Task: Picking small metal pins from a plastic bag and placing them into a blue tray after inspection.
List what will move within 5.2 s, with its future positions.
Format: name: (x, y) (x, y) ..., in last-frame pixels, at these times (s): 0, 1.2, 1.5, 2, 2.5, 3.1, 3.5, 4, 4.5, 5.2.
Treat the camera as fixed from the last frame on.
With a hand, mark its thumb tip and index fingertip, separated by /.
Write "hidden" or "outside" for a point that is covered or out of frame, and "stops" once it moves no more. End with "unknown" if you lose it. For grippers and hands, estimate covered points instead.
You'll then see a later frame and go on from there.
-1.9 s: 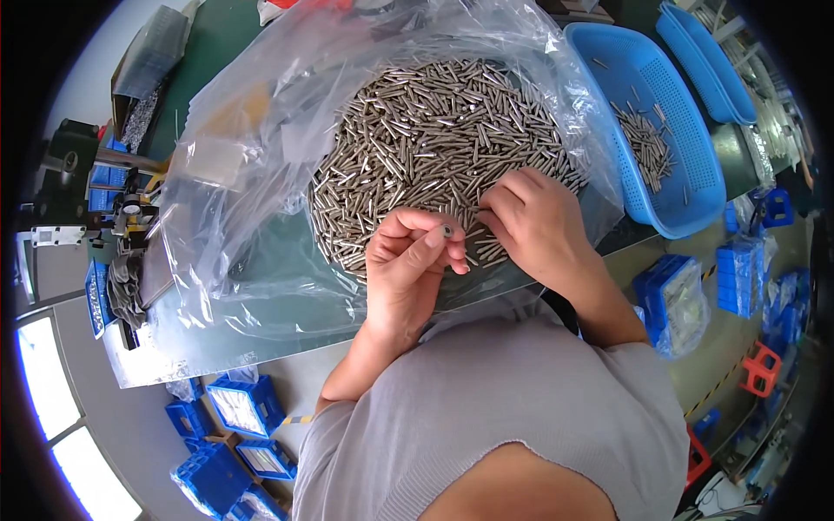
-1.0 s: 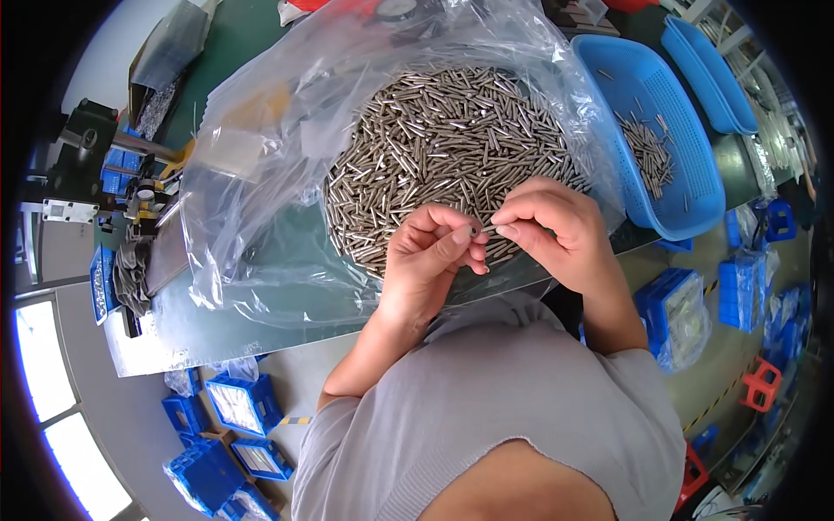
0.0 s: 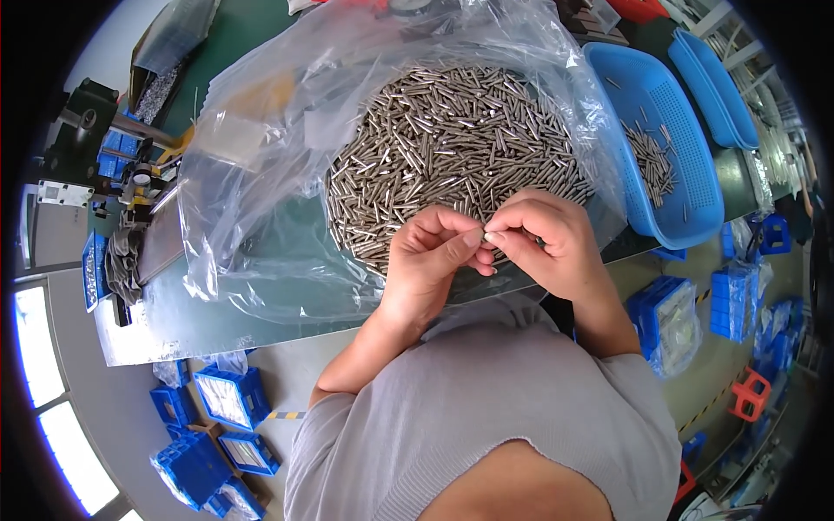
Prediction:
small metal ring gauge: (481, 234) (478, 230) (483, 235) (479, 238) (462, 240) (463, 235) (464, 234) (449, 240) (476, 227) (475, 229)
small metal pin: hidden (507, 215) (498, 230) (482, 234) (475, 236) (479, 231) hidden hidden hidden hidden
left hand: (473, 232)/(478, 227) (467, 226)/(472, 224) (473, 231)/(479, 226) (474, 237)/(480, 232) (458, 239)/(463, 227) (457, 232)/(459, 222) (456, 233)/(458, 224) (441, 244)/(439, 234) (463, 229)/(470, 218) (462, 229)/(471, 221)
right hand: (499, 231)/(501, 227) (515, 216)/(524, 208) (510, 224)/(520, 218) (487, 235)/(496, 232) (487, 240)/(495, 234) (484, 235)/(494, 229) (605, 180)/(620, 181) (478, 251)/(487, 237) (508, 204)/(510, 193) (501, 214)/(502, 205)

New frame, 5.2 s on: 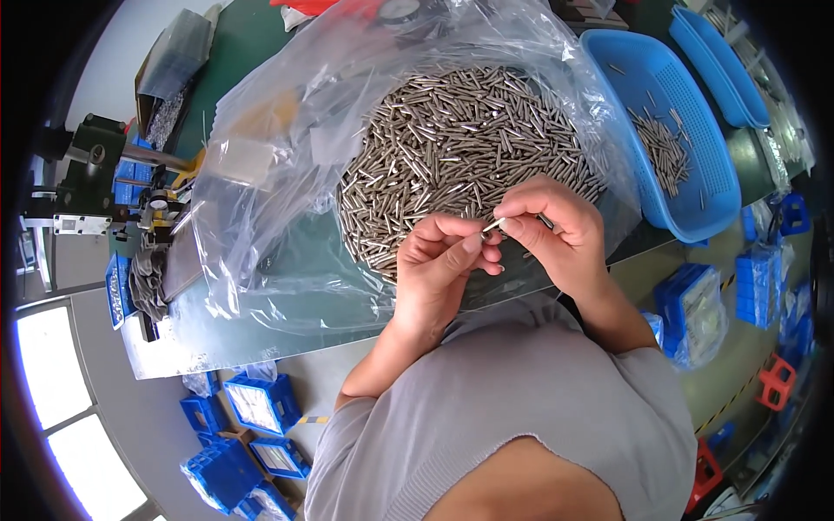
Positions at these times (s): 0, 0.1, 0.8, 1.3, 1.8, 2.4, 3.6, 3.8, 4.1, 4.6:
small metal ring gauge: (482, 236) (482, 236) (494, 241) (465, 221) (475, 229) (496, 242) (500, 242) (483, 233) (470, 225) (479, 230)
small metal pin: (494, 225) (494, 229) (522, 221) hidden hidden hidden hidden hidden hidden hidden
left hand: (469, 237)/(478, 229) (469, 237)/(478, 227) (481, 240)/(485, 233) (452, 228)/(456, 217) (464, 232)/(470, 224) (487, 244)/(491, 233) (488, 247)/(492, 235) (477, 237)/(480, 228) (458, 230)/(462, 220) (469, 233)/(473, 222)
right hand: (506, 220)/(506, 211) (507, 225)/(507, 214) (550, 213)/(550, 206) (534, 245)/(531, 233) (531, 223)/(536, 219) (536, 240)/(533, 230) (544, 222)/(551, 216) (655, 162)/(661, 152) (541, 245)/(544, 233) (538, 228)/(542, 225)

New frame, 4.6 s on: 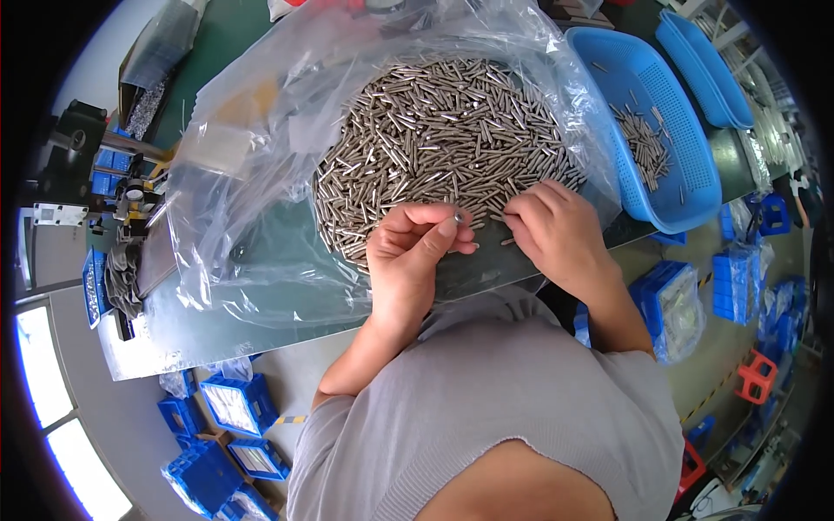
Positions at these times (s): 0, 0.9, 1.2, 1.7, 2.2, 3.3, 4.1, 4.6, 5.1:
small metal ring gauge: (457, 219) (477, 231) (450, 242) (435, 219) (430, 221) (454, 235) (474, 233) (457, 215) (455, 214)
small metal pin: hidden (481, 228) (468, 240) hidden hidden hidden hidden hidden hidden
left hand: (447, 221)/(451, 211) (470, 236)/(474, 225) (446, 239)/(448, 230) (427, 221)/(427, 214) (421, 221)/(422, 215) (448, 236)/(446, 227) (463, 235)/(467, 224) (444, 219)/(447, 208) (445, 218)/(449, 209)
right hand: (517, 219)/(521, 215) (489, 233)/(493, 222) (478, 244)/(490, 235) (504, 218)/(513, 200) (466, 228)/(474, 221) (480, 240)/(491, 235) (491, 226)/(492, 218) (568, 192)/(573, 179) (505, 222)/(510, 218)

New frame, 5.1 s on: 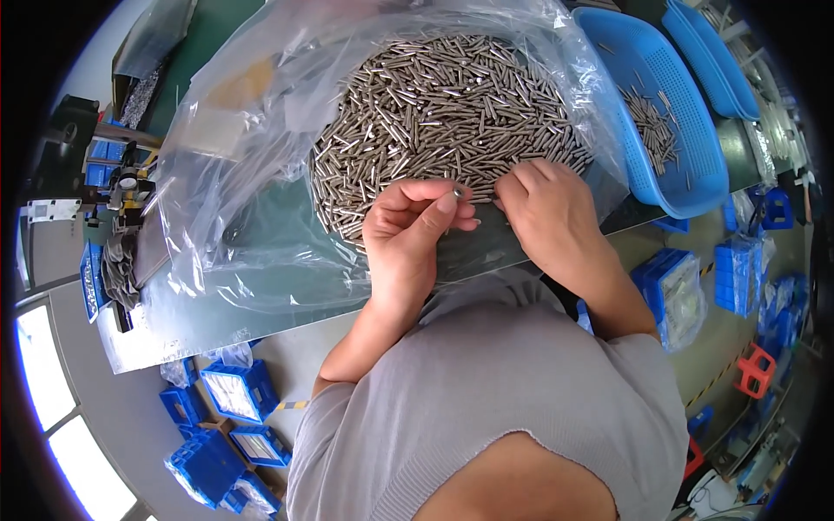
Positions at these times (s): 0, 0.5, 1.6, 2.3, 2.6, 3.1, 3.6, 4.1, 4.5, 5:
small metal ring gauge: (456, 193) (471, 201) (463, 199) (467, 206) (470, 208) (474, 211) (460, 195) (472, 205) (478, 211) (480, 218)
small metal pin: hidden hidden hidden hidden hidden hidden hidden (502, 190) (494, 206) (484, 212)
left hand: (446, 197)/(450, 187) (457, 204)/(464, 193) (451, 202)/(455, 192) (455, 208)/(459, 199) (461, 211)/(465, 199) (468, 214)/(472, 204) (448, 198)/(454, 191) (463, 205)/(467, 197) (469, 211)/(473, 202) (474, 219)/(478, 208)
right hand: (508, 203)/(513, 199) (515, 179)/(509, 163) (649, 144)/(660, 132) (510, 204)/(514, 197) (504, 202)/(508, 194) (488, 211)/(491, 203) (572, 164)/(578, 147) (515, 195)/(523, 185) (507, 207)/(518, 198) (488, 219)/(502, 206)

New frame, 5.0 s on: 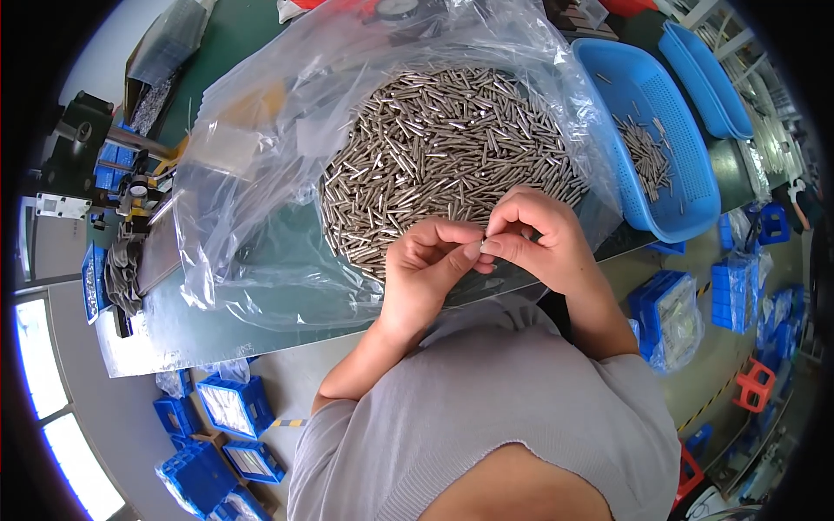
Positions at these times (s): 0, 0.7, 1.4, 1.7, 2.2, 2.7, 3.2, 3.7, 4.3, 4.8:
small metal ring gauge: (481, 245) (455, 220) (474, 233) (481, 241) (478, 235) (442, 217) (469, 231) (483, 243) (482, 239) hidden
small metal pin: hidden hidden (487, 230) (489, 237) (503, 223) hidden hidden hidden hidden hidden
small metal pin: hidden hidden hidden hidden hidden hidden (561, 184) (498, 236) (515, 224) hidden
left hand: (475, 246)/(479, 235) (445, 224)/(448, 212) (463, 233)/(467, 224) (471, 241)/(475, 231) (470, 239)/(474, 230) (432, 222)/(432, 208) (460, 233)/(464, 224) (473, 244)/(480, 233) (472, 241)/(477, 233) unknown
right hand: (489, 246)/(502, 234) (508, 213)/(507, 196) (506, 224)/(506, 216) (495, 236)/(505, 228) (521, 213)/(530, 208) (499, 225)/(492, 213) (570, 187)/(571, 178) (513, 234)/(515, 228) (540, 219)/(545, 214) (551, 226)/(555, 216)

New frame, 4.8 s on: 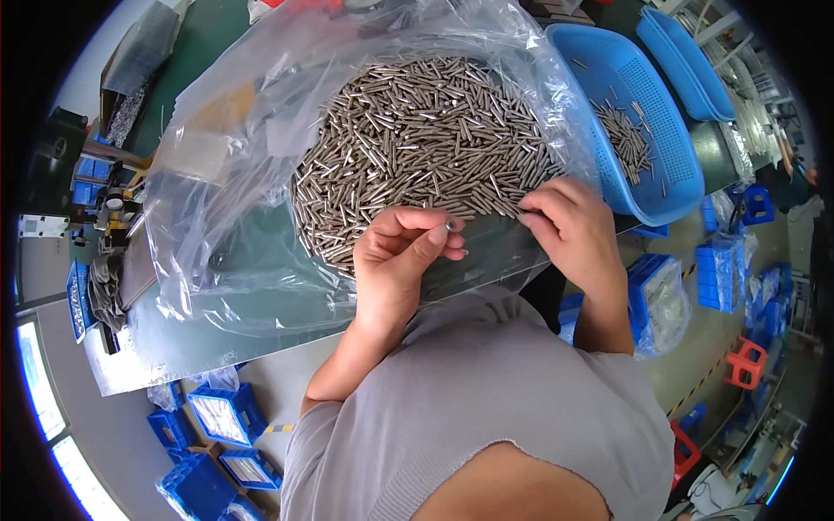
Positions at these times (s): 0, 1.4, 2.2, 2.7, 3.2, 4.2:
small metal ring gauge: hidden (459, 234) (428, 215) (451, 227) (461, 240) (439, 222)
small metal pin: hidden hidden hidden (481, 214) (465, 237) hidden
right hand: (530, 216)/(533, 205) (476, 226)/(476, 220) (523, 209)/(525, 194) (498, 212)/(503, 206) (472, 237)/(480, 228) (483, 209)/(486, 198)

